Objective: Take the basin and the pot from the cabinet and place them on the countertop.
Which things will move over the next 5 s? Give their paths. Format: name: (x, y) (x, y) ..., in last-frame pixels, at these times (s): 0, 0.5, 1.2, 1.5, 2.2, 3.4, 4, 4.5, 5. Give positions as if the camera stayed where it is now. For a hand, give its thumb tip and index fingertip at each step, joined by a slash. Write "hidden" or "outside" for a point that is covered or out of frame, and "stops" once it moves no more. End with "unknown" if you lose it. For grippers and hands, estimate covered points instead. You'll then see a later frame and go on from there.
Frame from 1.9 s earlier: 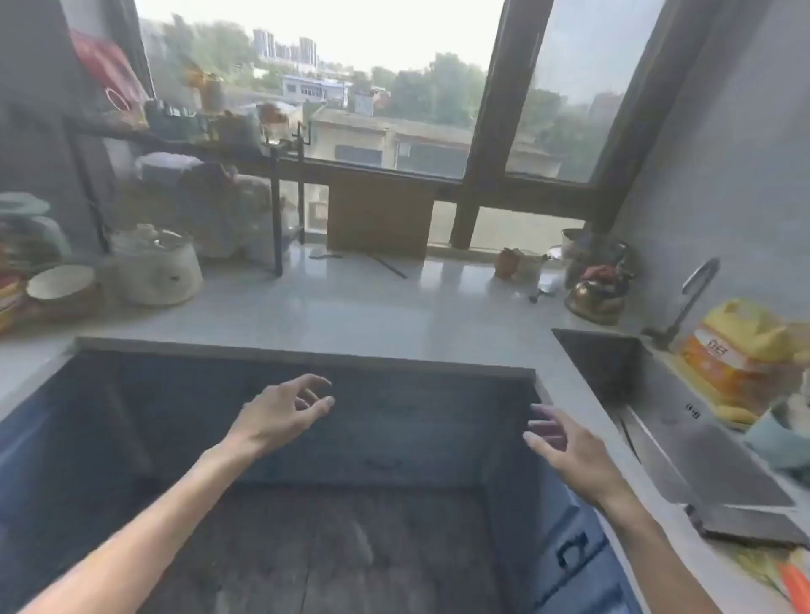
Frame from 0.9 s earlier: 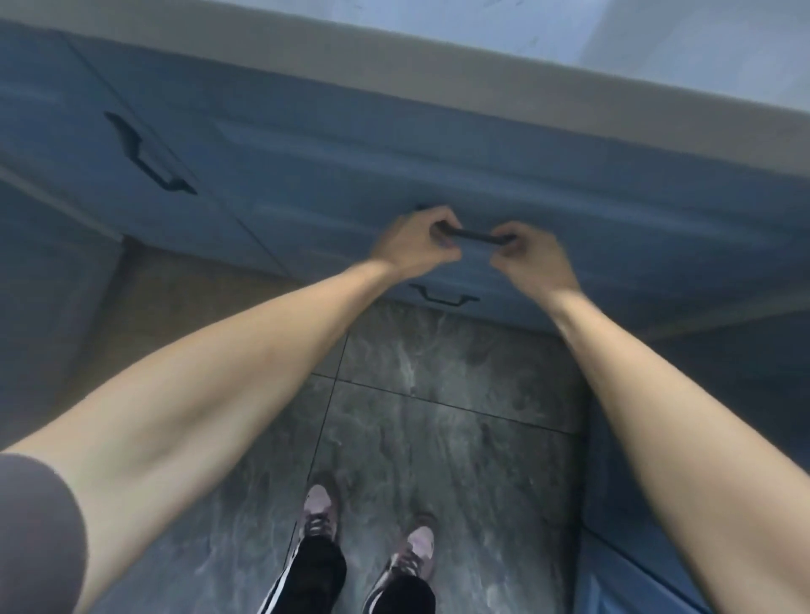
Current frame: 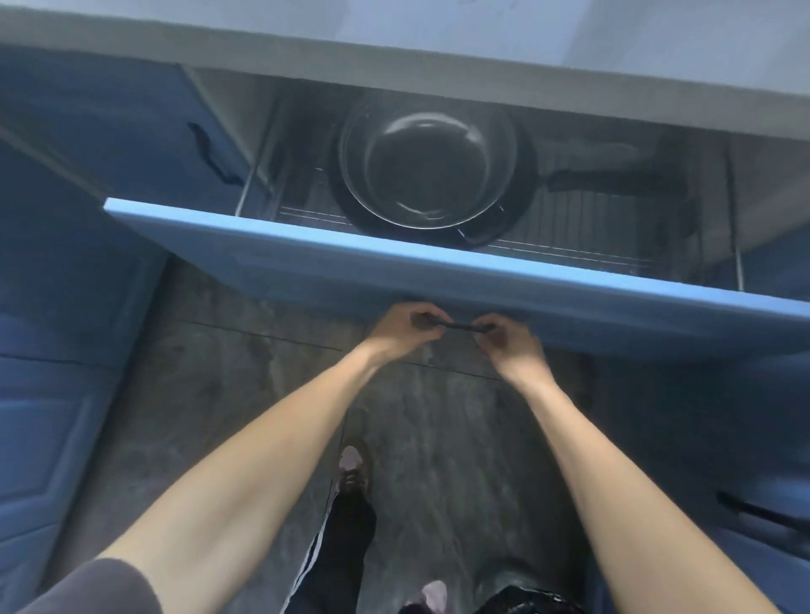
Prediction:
blue drawer with wire rack: (453, 294) (448, 386) (432, 412) stops
steel basin with two black handles: (428, 162) (428, 162) (428, 162) (428, 162) (417, 247) (438, 277) outside outside outside
left hand: (438, 333)/(446, 324) (439, 415)/(437, 403) (410, 573)/(422, 503) (9, 585)/(99, 568) (361, 160)/(355, 169) (319, 206)/(342, 172) outside outside (285, 227)/(299, 202)
right hand: (476, 336)/(468, 325) (466, 419)/(456, 409) (455, 540)/(454, 480) outside (471, 334)/(468, 312) (541, 342)/(526, 302) outside outside (583, 313)/(573, 285)

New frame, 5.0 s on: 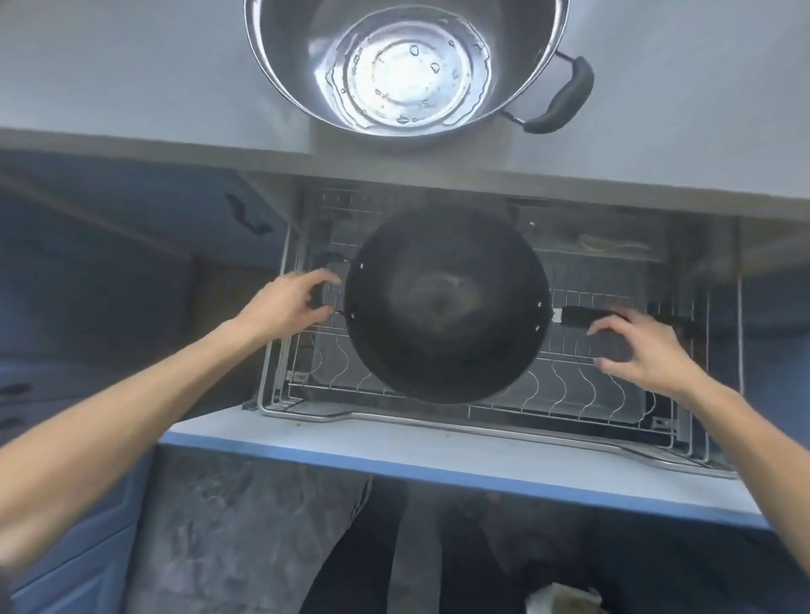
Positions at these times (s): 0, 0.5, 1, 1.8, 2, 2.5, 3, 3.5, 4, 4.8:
blue drawer with wire rack: (462, 465) (462, 465) (462, 465) (462, 465) (462, 465) (462, 465) (462, 465) (462, 465) (483, 435) (494, 257)
black wok with long handle: (447, 304) (443, 300) (454, 339) outside outside outside outside stops
left hand: (330, 310)/(339, 283) (328, 295)/(339, 275) (311, 304)/(319, 265) outside outside outside outside outside/(472, 613) (463, 463)/(470, 448) (477, 303)/(485, 285)
right hand: (599, 369)/(590, 342) (581, 350)/(562, 326) (643, 398)/(613, 368) unknown

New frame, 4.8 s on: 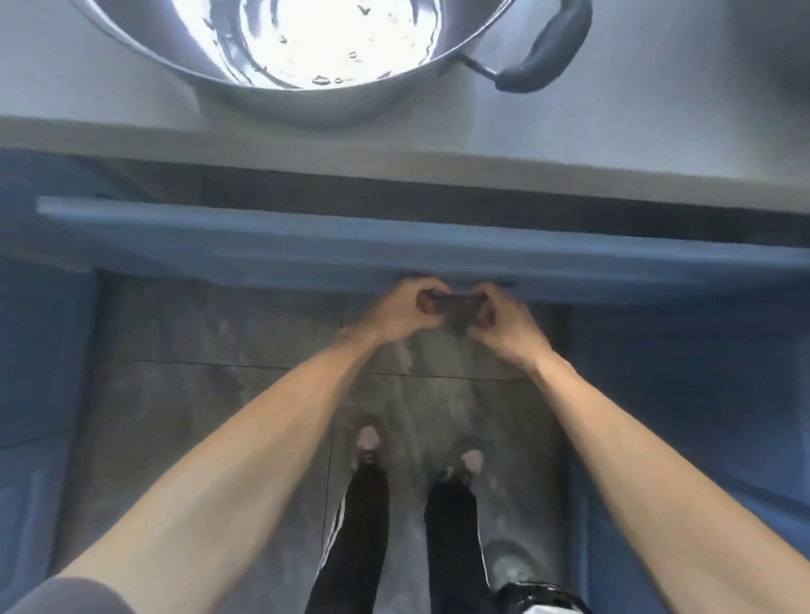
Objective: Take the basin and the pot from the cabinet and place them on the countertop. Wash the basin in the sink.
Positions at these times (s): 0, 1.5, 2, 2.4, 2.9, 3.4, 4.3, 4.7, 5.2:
steel basin with two black handles: (310, 25) (323, 73) (413, 9) outside outside outside outside outside outside
left hand: (438, 322)/(446, 299) outside outside unknown
right hand: (470, 332)/(467, 302) (564, 3)/outside unknown

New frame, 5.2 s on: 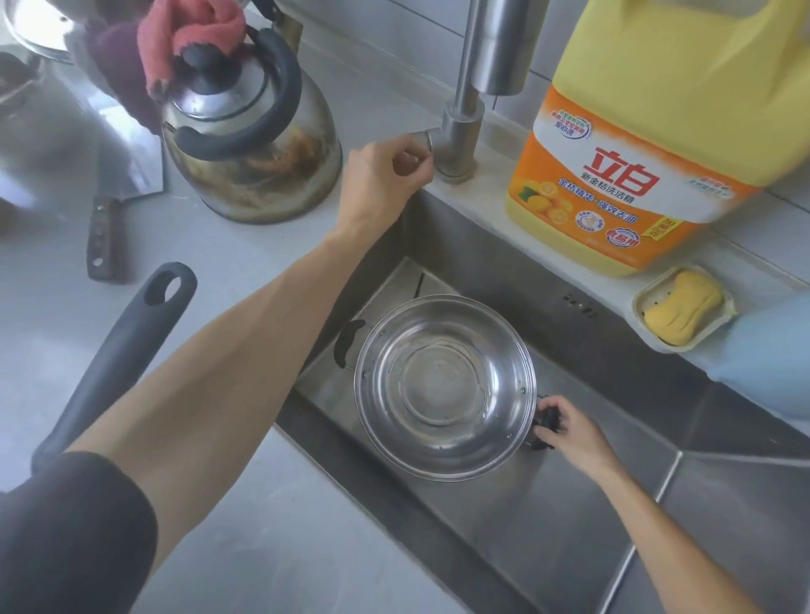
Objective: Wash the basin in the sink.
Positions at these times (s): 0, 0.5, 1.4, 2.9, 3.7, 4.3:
steel basin with two black handles: (444, 387) (446, 386) (485, 374) (472, 391) (472, 384) (504, 384)
left hand: (424, 163)/(427, 167) (356, 337)/(365, 324) (355, 371)/(368, 353) (325, 328)/(347, 310) (308, 336)/(336, 317) (338, 371)/(352, 360)
right hand: (536, 437)/(533, 417) (536, 437)/(536, 420) (615, 396)/(613, 372) (608, 448)/(603, 414) (620, 435)/(622, 405) (675, 404)/(673, 369)

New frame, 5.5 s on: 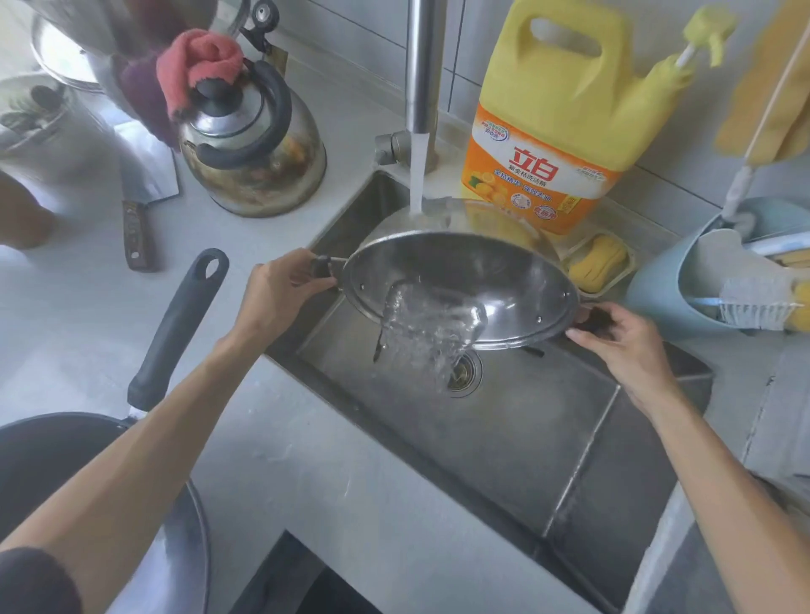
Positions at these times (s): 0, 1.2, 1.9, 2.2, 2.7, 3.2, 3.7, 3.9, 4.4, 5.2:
steel basin with two black handles: (458, 276) (444, 308) (456, 308) (440, 300) (442, 305) (434, 299) (447, 314) (446, 304) (427, 304) (435, 294)
left hand: (333, 282)/(328, 279) (323, 286)/(334, 275) (333, 307)/(343, 304) (304, 268)/(321, 268) (317, 297)/(327, 287) (305, 266)/(316, 248) (327, 314)/(334, 306) (327, 325)/(338, 307) (292, 252)/(312, 240) (299, 298)/(316, 282)
right hand: (568, 335)/(574, 313) (566, 352)/(557, 313) (594, 310)/(582, 285) (553, 330)/(550, 311) (559, 303)/(557, 283) (535, 333)/(537, 317) (565, 297)/(564, 281) (565, 306)/(569, 283) (529, 332)/(530, 324) (545, 322)/(555, 313)

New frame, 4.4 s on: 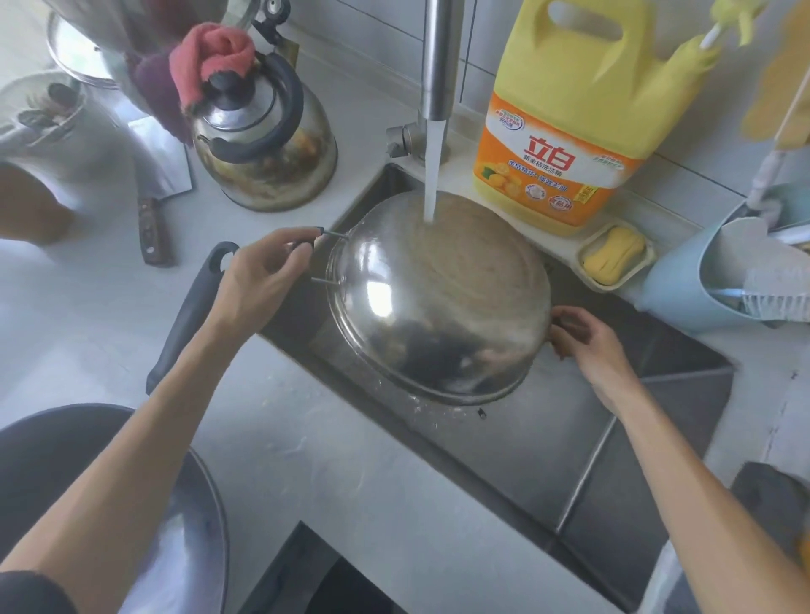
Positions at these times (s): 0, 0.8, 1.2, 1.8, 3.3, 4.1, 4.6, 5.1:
steel basin with two black handles: (440, 296) (449, 286) (465, 325) (466, 310) (451, 347) (449, 344) (483, 327) (633, 254)
left hand: (306, 244)/(326, 232) (312, 290)/(330, 274) (334, 300)/(352, 283) (356, 294)/(352, 291) (391, 162)/(398, 150) (377, 326)/(380, 322) (363, 324)/(377, 304) (389, 244)/(382, 231)
right hand: (544, 324)/(544, 316) (560, 314)/(571, 305) (581, 353)/(569, 349) (561, 349)/(558, 345) (520, 386)/(524, 365) (521, 387)/(525, 367) (584, 391)/(594, 380) outside

